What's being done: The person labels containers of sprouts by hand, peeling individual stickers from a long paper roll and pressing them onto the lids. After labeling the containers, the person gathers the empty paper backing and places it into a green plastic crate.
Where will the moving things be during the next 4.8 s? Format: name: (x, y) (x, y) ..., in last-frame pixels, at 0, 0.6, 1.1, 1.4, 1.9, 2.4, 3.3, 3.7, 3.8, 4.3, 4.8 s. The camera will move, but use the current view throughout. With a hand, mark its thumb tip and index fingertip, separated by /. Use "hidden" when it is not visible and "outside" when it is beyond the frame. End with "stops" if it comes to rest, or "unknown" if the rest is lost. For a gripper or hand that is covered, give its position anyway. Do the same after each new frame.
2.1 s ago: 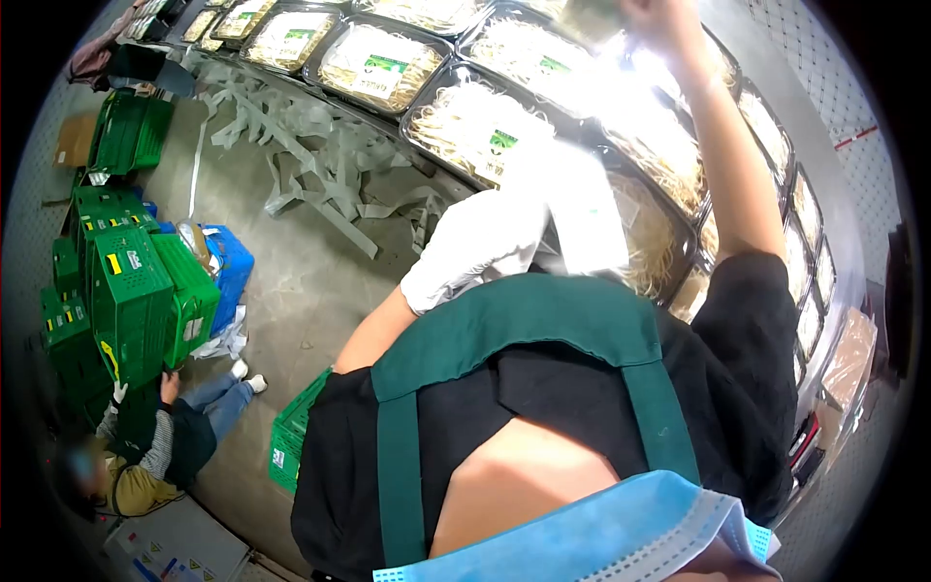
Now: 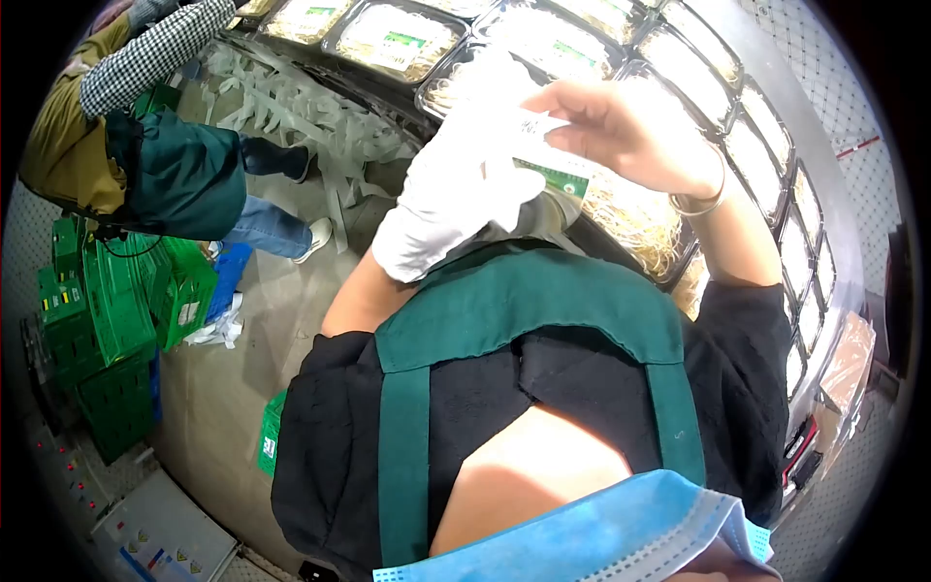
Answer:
long paper strip of labels: (521, 182) (552, 191) (499, 148) (512, 169) (542, 311) (531, 284) (613, 285) (613, 302) (610, 316) (672, 265) (648, 270)
green and white sticker: hidden (587, 164) outside hidden hidden hidden hidden hidden hidden hidden hidden
green and white sticker: hidden hidden (491, 154) (507, 170) (570, 297) (659, 212) (659, 221) stops
green and white sticker: hidden hidden hidden hidden hidden (538, 271) (683, 136) hidden hidden hidden hidden
green and white sticker: hidden hidden hidden hidden hidden hidden (622, 263) (625, 278) (639, 288) (733, 108) hidden
green and white sticker: hidden hidden hidden hidden hidden hidden hidden hidden hidden (680, 255) (656, 243)
left hand: (499, 141)/(505, 97) (556, 152)/(547, 97) (505, 173)/(502, 165) (513, 192)/(510, 178) (555, 288)/(566, 265) (497, 298)/(506, 284) (591, 308)/(591, 286) (604, 307)/(613, 275) (614, 307)/(623, 257) (653, 306)/(661, 285) (633, 286)/(635, 264)
right hand: (551, 134)/(531, 117) (589, 137)/(586, 128) outside outside (593, 261)/(596, 254) (663, 212)/(692, 192) (682, 130)/(697, 110) (668, 266)/(670, 246) (671, 274)/(668, 257) (740, 96)/(737, 86) (679, 234)/(673, 200)

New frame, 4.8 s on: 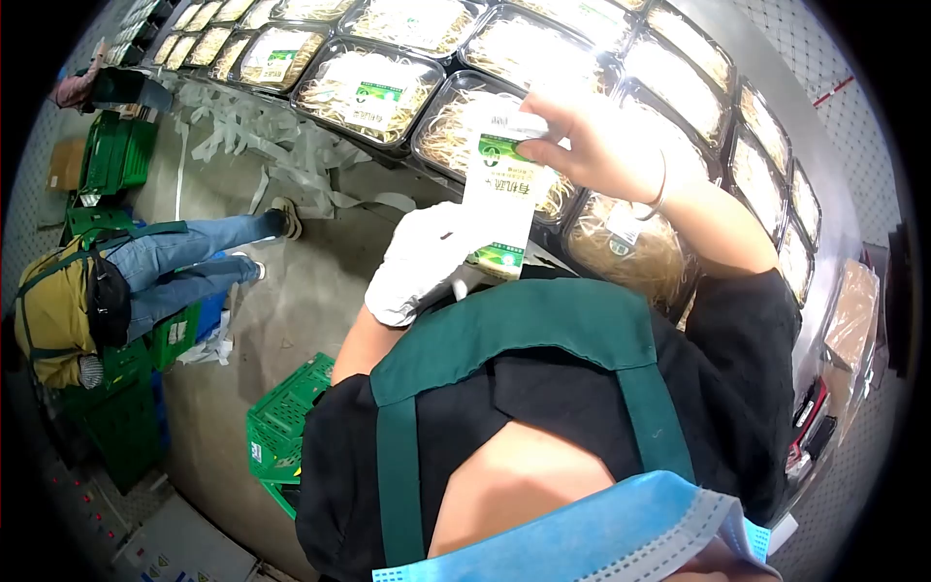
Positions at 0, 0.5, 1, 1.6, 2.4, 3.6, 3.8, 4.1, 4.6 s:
long paper strip of labels: (502, 204) (544, 188) (542, 192) (618, 265) (628, 284) (588, 348) (584, 371) (588, 338) (562, 398)
green and white sticker: (505, 172) outside hidden hidden hidden hidden hidden hidden hidden
green and white sticker: hidden hidden (544, 181) (650, 255) hidden hidden hidden hidden hidden
green and white sticker: hidden hidden hidden hidden hidden (611, 336) (611, 380) (681, 171) hidden
green and white sticker: hidden hidden hidden hidden hidden hidden hidden (597, 324) (575, 389)
left hand: (490, 227)/(495, 203) (542, 231)/(545, 202) (539, 228)/(537, 199) (625, 234)/(615, 227) (614, 293)/(606, 262) (605, 337)/(612, 303) (598, 360)/(598, 343) (570, 371)/(578, 340) (567, 390)/(576, 364)
right hand: (525, 153)/(513, 120) outside (594, 74)/(569, 43) (668, 217)/(671, 203) (672, 259)/(667, 233) (629, 328)/(630, 322) (637, 337)/(643, 330) (699, 165)/(710, 143) (590, 392)/(591, 383)

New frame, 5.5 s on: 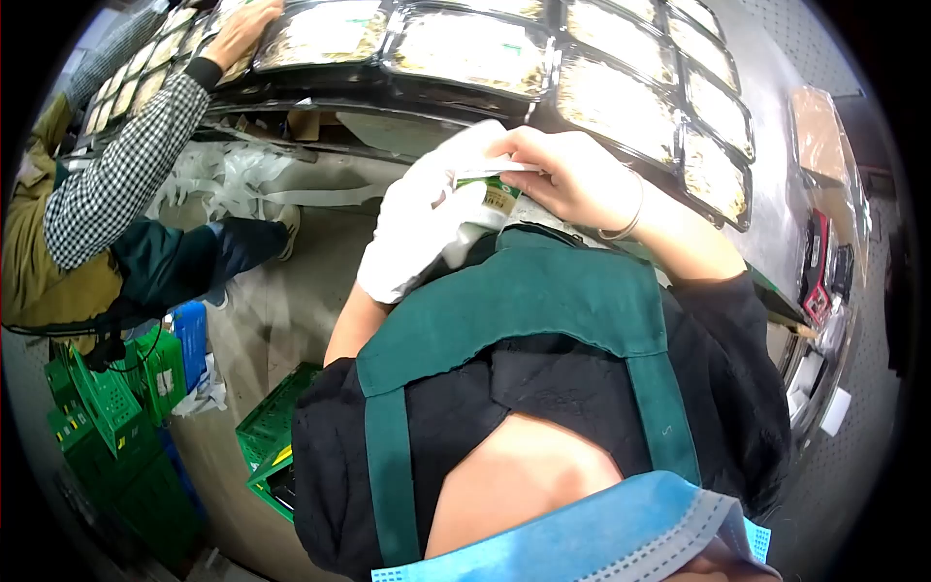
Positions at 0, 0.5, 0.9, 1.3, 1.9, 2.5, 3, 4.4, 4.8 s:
long paper strip of labels: (480, 204) (591, 167) (631, 185) (638, 145) (586, 140) (608, 169) (641, 122) (637, 89) (560, 65)
green and white sticker: (492, 192) (647, 112) stops
green and white sticker: hidden (585, 142) (624, 168) (652, 18) (645, 33) (638, 47) stops
green and white sticker: hidden hidden hidden hidden hidden (592, 154) outside outside outside
left hand: (478, 178)/(483, 152) (589, 194)/(588, 180) (618, 186)/(618, 170) (616, 180)/(609, 161) (579, 78)/(553, 48) (598, 156)/(596, 119) (641, 167)/(642, 153) (607, 126)/(600, 118) (550, 96)/(540, 98)
right hand: (508, 180)/(509, 164) (651, 103)/(662, 85) (670, 157)/(667, 137) (668, 22)/(669, 19) (619, 116)/(605, 112) (633, 157)/(624, 130) outside outside outside

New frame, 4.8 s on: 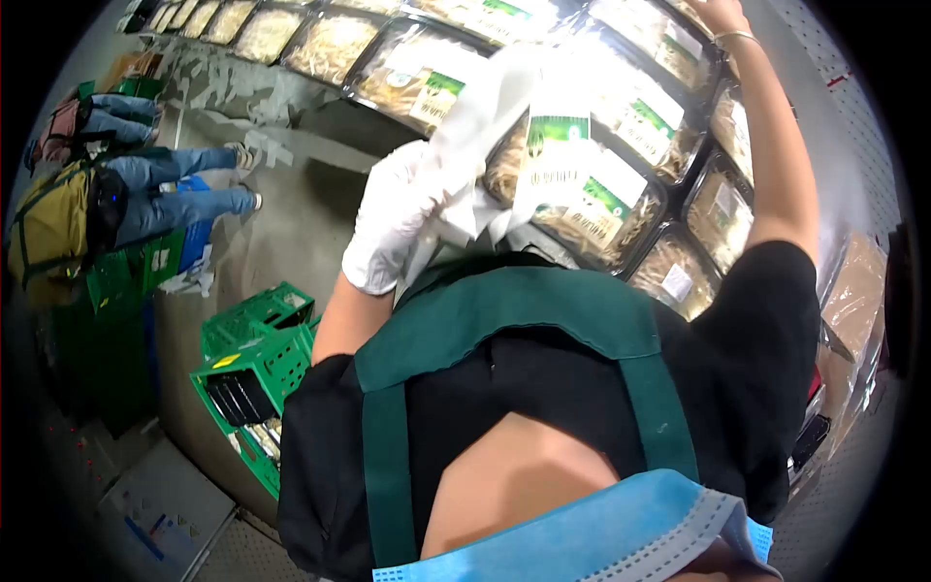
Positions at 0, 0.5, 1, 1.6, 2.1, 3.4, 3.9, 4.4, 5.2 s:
long paper strip of labels: (502, 131) (368, 217) (311, 264) (454, 324) (520, 364) (415, 327) (401, 362) (399, 349) (405, 316)
left hand: (467, 168)/(464, 164) (191, 174)/(212, 143) (189, 222)/(211, 185) (319, 352)/(297, 319) (502, 361)/(482, 325) (389, 337)/(395, 321) (363, 367)/(367, 346) (363, 353)/(376, 335) (379, 298)/(388, 290)
right hand: (671, 6)/(681, 1) (714, 78)/(703, 32) (432, 287)/(450, 252) (507, 340)/(508, 334) (547, 352)/(548, 348) (442, 365)/(427, 343) (412, 350)/(414, 349) (430, 364)/(417, 356) (436, 374)/(429, 357)

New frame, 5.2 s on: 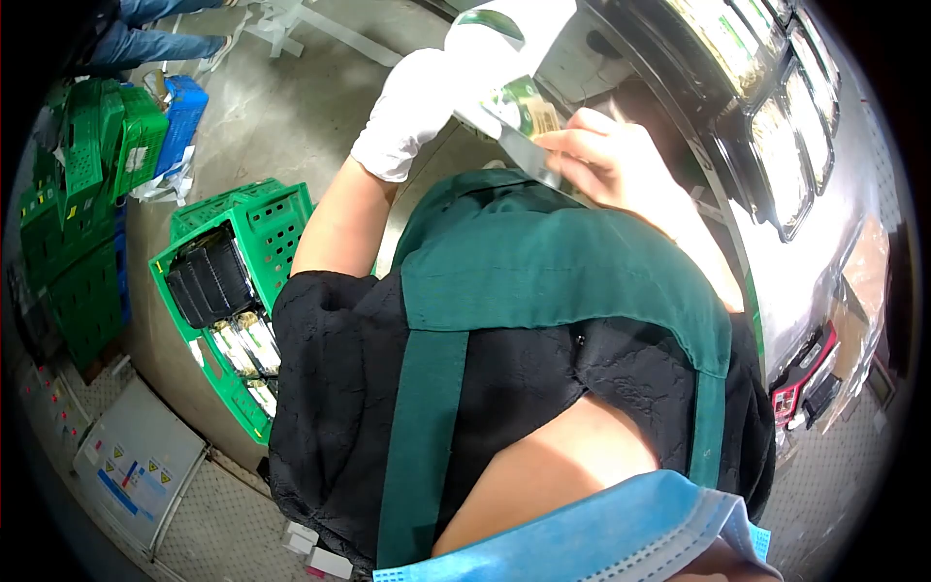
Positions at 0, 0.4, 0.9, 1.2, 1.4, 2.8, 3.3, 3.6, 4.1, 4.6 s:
long paper strip of labels: (509, 87) (532, 112) (527, 124) (522, 124) (526, 134) (508, 104) (501, 136) (502, 140) (522, 132) (529, 126)
left hand: (462, 75)/(469, 75) (500, 105)/(505, 93) (522, 110)/(522, 89) (523, 103)/(520, 71) (518, 105)/(523, 79) (464, 75)/(426, 29) (490, 89)/(506, 62) (491, 88)/(507, 73) (527, 103)/(537, 88) (469, 63)/(493, 49)
right hand: (559, 160)/(551, 133) (543, 95)/(559, 93) (547, 119)/(560, 116) (550, 119)/(562, 119) (549, 125)/(559, 126) (590, 120)/(606, 83) (537, 123)/(557, 118) (541, 132)/(570, 134) (555, 161)/(573, 166) (572, 185)/(576, 183)

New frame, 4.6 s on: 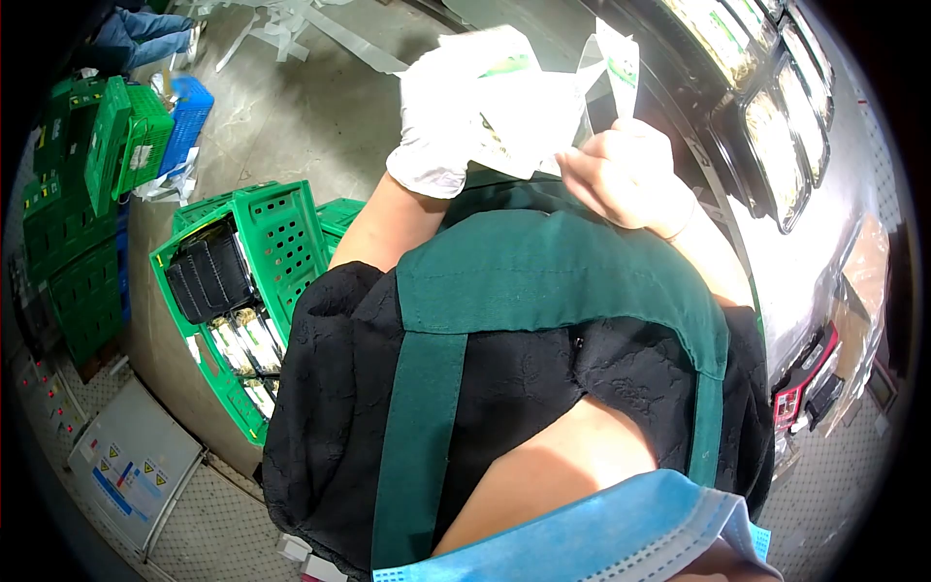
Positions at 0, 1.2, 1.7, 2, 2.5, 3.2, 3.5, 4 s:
long paper strip of labels: (527, 109) (521, 113) (561, 120) (616, 123) (708, 167) (777, 180) (751, 179) (755, 198)
left hand: (469, 51)/(492, 39) (400, 7)/outside (380, 30)/(390, 3) (501, 101)/(506, 69) (702, 156)/(706, 136) (742, 154)/(759, 144) (715, 166)/(717, 152) (737, 186)/(719, 183)
right hand: (569, 167)/(573, 163) (586, 183)/(593, 178) (671, 102)/(667, 100) (690, 102)/(688, 99) (730, 150)/(736, 159) (779, 195)/(813, 180) (764, 209)/(778, 171) (752, 231)/(761, 232)

